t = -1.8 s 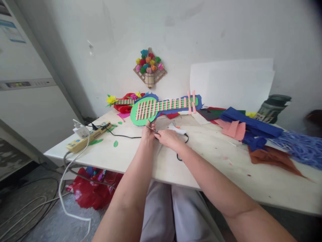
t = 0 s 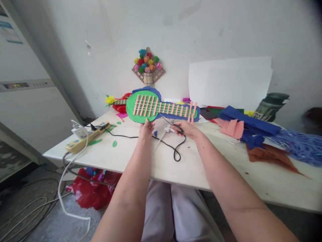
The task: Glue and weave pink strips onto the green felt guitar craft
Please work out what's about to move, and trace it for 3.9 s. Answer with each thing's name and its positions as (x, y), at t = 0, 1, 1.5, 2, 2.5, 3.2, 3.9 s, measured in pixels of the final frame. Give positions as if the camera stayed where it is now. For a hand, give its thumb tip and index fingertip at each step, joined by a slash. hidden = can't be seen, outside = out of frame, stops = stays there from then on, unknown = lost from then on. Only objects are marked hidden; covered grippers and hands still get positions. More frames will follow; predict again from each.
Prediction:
right hand: (170, 127)/(173, 131) (168, 126)/(170, 130) (167, 127)/(169, 130) (168, 128)/(168, 129) stops

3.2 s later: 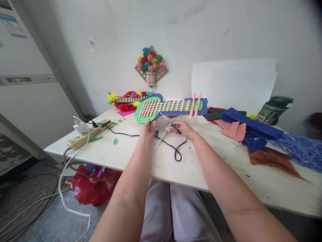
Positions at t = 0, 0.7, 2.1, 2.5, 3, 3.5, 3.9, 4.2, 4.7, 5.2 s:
green and blue felt guitar craft: (163, 107) (163, 108) (165, 110) (165, 109) (166, 110) (163, 109) (156, 106) (153, 105) (157, 105) (164, 109)
black-handled scissors: (172, 124) (173, 124) (175, 125) (174, 125) (174, 125) (172, 126) (170, 127) (172, 128) (169, 130) (164, 135)
right hand: (168, 129)/(169, 127) (170, 130)/(170, 127) (175, 130)/(173, 125) (174, 130)/(173, 124) (174, 130)/(172, 124) (168, 132)/(168, 126) (168, 133)/(168, 126) (171, 132)/(171, 129) (170, 133)/(170, 132) (165, 138)/(165, 138)

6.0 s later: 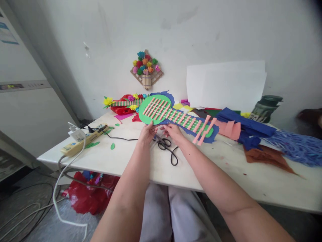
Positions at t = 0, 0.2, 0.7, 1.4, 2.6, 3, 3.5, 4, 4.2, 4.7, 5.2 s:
green and blue felt guitar craft: (170, 114) (170, 114) (172, 115) (172, 116) (167, 112) (156, 108) (155, 109) (157, 110) (160, 110) (161, 111) (162, 111)
black-handled scissors: (162, 141) (162, 141) (162, 141) (162, 141) (162, 141) (159, 139) (162, 135) stops
left hand: (153, 121)/(155, 119) (154, 121)/(156, 119) (155, 122)/(158, 121) (156, 124)/(160, 122) (152, 121)/(153, 117) (144, 120)/(146, 118) (144, 122)/(146, 118) (146, 122)/(149, 118) (148, 122)/(150, 119) (149, 122)/(151, 119) (151, 122)/(153, 119)
right hand: (163, 125)/(162, 127) (164, 123)/(163, 125) (166, 123)/(165, 125) (166, 122)/(165, 123) (161, 126)/(159, 128) (157, 140)/(159, 137) (160, 133)/(161, 135) (159, 130)/(160, 134) stops

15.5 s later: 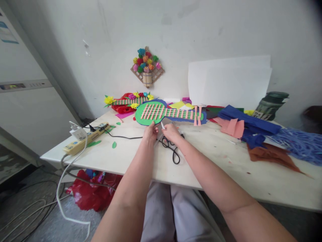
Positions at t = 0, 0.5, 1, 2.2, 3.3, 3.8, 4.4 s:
black-handled scissors: (165, 133) (165, 133) (165, 133) (170, 127) (170, 128) stops
right hand: (161, 130)/(162, 133) (163, 131)/(163, 134) (162, 129)/(162, 131) (169, 127)/(170, 129) (167, 127)/(169, 128) stops

